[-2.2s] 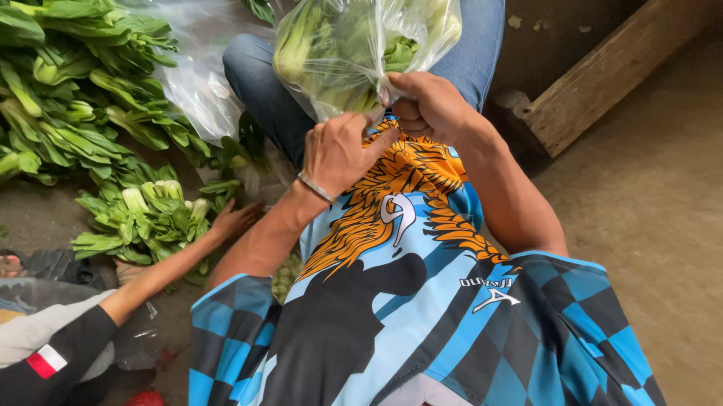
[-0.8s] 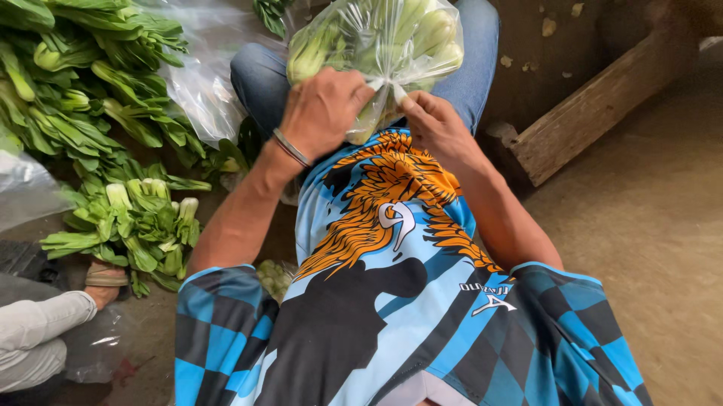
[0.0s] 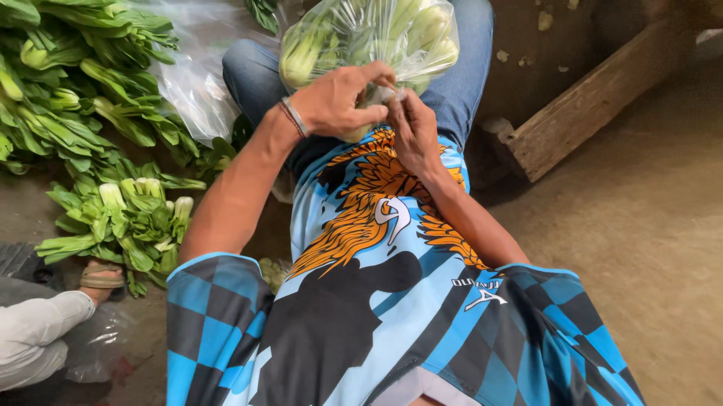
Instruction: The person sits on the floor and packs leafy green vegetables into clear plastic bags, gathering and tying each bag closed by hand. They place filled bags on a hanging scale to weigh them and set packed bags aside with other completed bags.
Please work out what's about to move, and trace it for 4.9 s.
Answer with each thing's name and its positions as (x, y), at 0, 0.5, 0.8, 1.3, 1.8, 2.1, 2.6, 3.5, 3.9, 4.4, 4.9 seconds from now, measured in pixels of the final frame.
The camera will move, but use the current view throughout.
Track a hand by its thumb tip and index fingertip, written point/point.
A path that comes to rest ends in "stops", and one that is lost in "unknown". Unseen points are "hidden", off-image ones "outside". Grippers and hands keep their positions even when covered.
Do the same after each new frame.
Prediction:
clear plastic bag of bok choy: (371, 52) (367, 57) (365, 59) (365, 65) (368, 64) (360, 62) (357, 55) (355, 40) (356, 54) stops
left hand: (381, 106)/(388, 77) (374, 87)/(382, 58) (374, 89)/(381, 59) (376, 100)/(356, 100) (353, 49)/(335, 61) (353, 116)/(358, 97) (344, 130)/(337, 80) (384, 86)/(376, 84) (384, 85)/(367, 86) (362, 92)/(353, 97) (299, 72)/(311, 112)
right hand: (390, 97)/(387, 106) (389, 94)/(390, 84) (380, 98)/(385, 86) (384, 98)/(369, 101) (403, 98)/(407, 106) (395, 60)/(424, 54) (396, 76)/outside (392, 32)/(382, 60) (397, 51)/(396, 85) (397, 60)/(399, 98) (335, 32)/(353, 48)

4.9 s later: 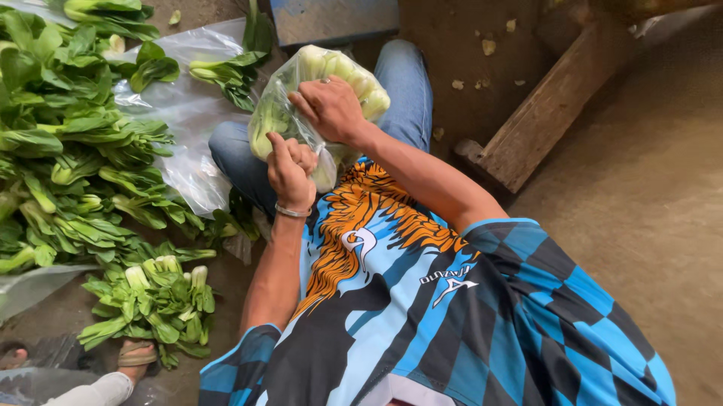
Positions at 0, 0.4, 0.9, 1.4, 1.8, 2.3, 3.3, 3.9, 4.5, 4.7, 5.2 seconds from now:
clear plastic bag of bok choy: (314, 111) (316, 100) (311, 100) (298, 111) (314, 104) (314, 101) (318, 98) (323, 112) (327, 118) (327, 116) (318, 119)
left hand: (268, 136)/(286, 166) (305, 118)/(320, 151) (307, 96)/(329, 137) (310, 167)/(266, 124) (335, 122)/(333, 113) (348, 110)/(344, 106) (331, 71)/(325, 83) (341, 139)/(338, 137) (353, 153)/(329, 129) (349, 139)/(340, 135) (333, 136)/(322, 149)
right hand: (293, 99)/(312, 106) (298, 95)/(320, 103) (310, 76)/(325, 83) (344, 128)/(339, 87) (363, 116)/(353, 113) (347, 122)/(343, 119) (350, 115)/(341, 112) (339, 115)/(346, 119) (358, 132)/(354, 128) (357, 127)/(356, 124) (356, 118)/(364, 109)

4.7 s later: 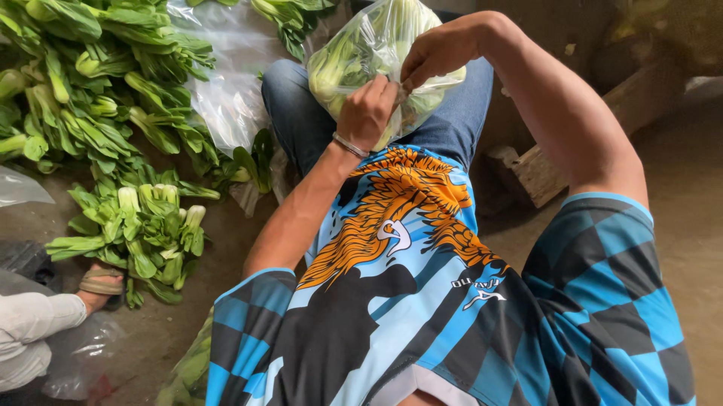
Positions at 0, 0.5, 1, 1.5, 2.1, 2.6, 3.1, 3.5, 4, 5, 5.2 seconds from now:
left hand: (402, 95)/(395, 88) (388, 86)/(371, 98) (376, 111)/(361, 125) (383, 121)/(371, 131) (411, 114)/(401, 121) (398, 99)/(409, 86) (400, 89)/(399, 87) (396, 90)/(392, 89) (394, 96)/(395, 91) (393, 101)/(394, 88) (392, 96)/(389, 91)
right hand: (409, 89)/(406, 89) (414, 76)/(425, 70) (419, 76)/(432, 65) (422, 85)/(427, 70) (413, 104)/(401, 105) (408, 100)/(406, 105) (408, 89)/(421, 86) (402, 99)/(407, 84) (404, 109)/(395, 107) (399, 96)/(392, 103) (401, 98)/(395, 104)

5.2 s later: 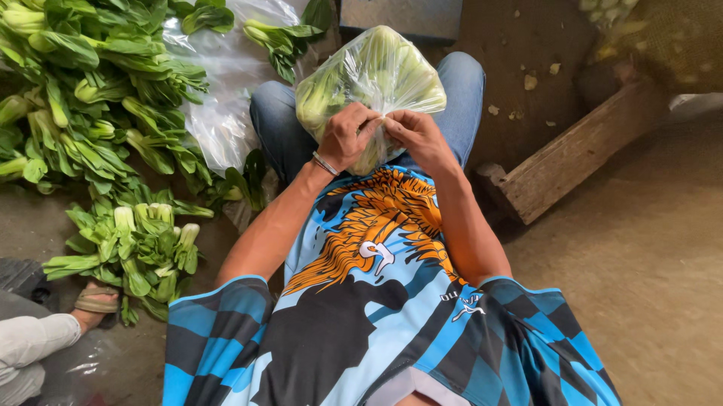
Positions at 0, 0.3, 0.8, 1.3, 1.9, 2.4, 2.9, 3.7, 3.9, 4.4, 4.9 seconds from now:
clear plastic bag of bok choy: (369, 92) (368, 91) (370, 94) (372, 102) (405, 148) (401, 137) (407, 145) (416, 119) (415, 119) (413, 127) (415, 130)
left hand: (379, 121)/(376, 116) (372, 112)/(364, 114) (368, 100)/(363, 102) (282, 91)/(300, 89) (337, 137)/(353, 132) (328, 108)/(340, 110) (330, 118)/(337, 120) (413, 160)/(402, 153) (409, 159)/(396, 150) (436, 199)/(396, 190) (372, 158)/(363, 144)
right hand: (389, 122)/(383, 127) (380, 121)/(384, 128) (381, 134)/(386, 137) (426, 12)/(434, 15) (421, 99)/(418, 93) (392, 82)/(387, 79) (415, 94)/(410, 92) (452, 92)/(450, 94) (458, 92)/(457, 93) (475, 91)/(473, 94) (437, 100)/(433, 104)

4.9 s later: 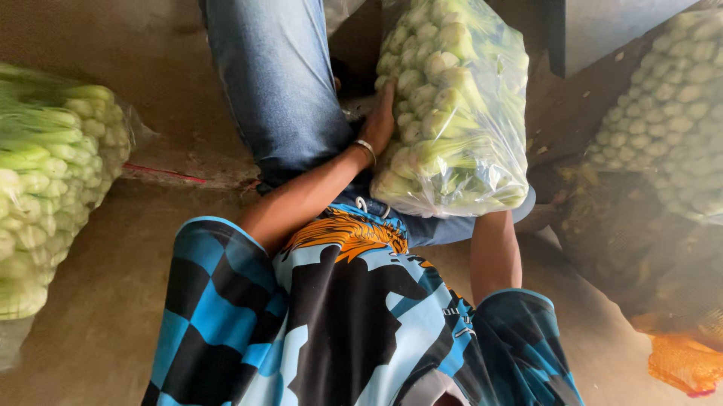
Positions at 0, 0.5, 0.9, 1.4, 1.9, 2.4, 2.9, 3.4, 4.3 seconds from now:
clear plastic bag of bok choy: (452, 106) (452, 109) (445, 115) (421, 106) (433, 102) (420, 95) (417, 93) (423, 104) (420, 95)
left hand: (396, 86)/(402, 57) (411, 76)/(412, 66) (409, 55)/(406, 50) (398, 40)/(401, 54) (400, 70)/(388, 39) (369, 46)/(350, 25) (365, 46)/(350, 25) (397, 70)/(391, 46) (346, 43)/(338, 18)
right hand: (493, 104)/(482, 96) (493, 103)/(479, 93) (496, 111)/(491, 94) (477, 113)/(466, 114) (464, 127)/(461, 106) (454, 111)/(453, 89) (466, 83)/(452, 73) (493, 69)/(460, 74) (432, 142)/(431, 126)

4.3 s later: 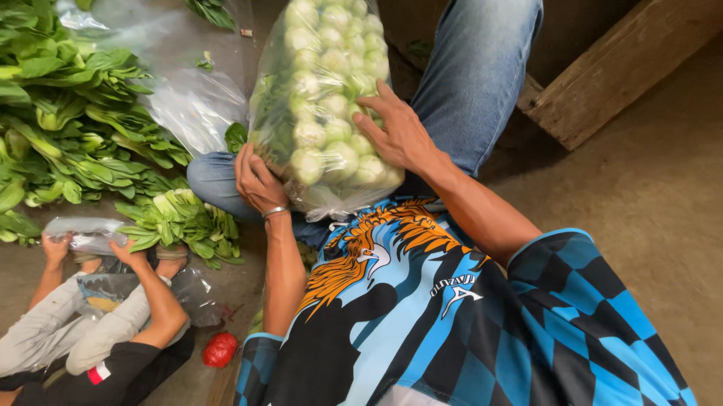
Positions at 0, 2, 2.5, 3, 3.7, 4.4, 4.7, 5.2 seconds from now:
clear plastic bag of bok choy: (325, 101) (314, 121) (328, 123) (332, 116) (361, 81) (234, 120) (206, 93) (203, 99)
left hand: (252, 155)/(250, 144) (266, 167)/(253, 159) (257, 164)/(257, 152) (283, 151)/(272, 135) (337, 127)/(313, 111) (208, 117)/(223, 115) (196, 106)/(214, 108) (195, 107)/(215, 111)

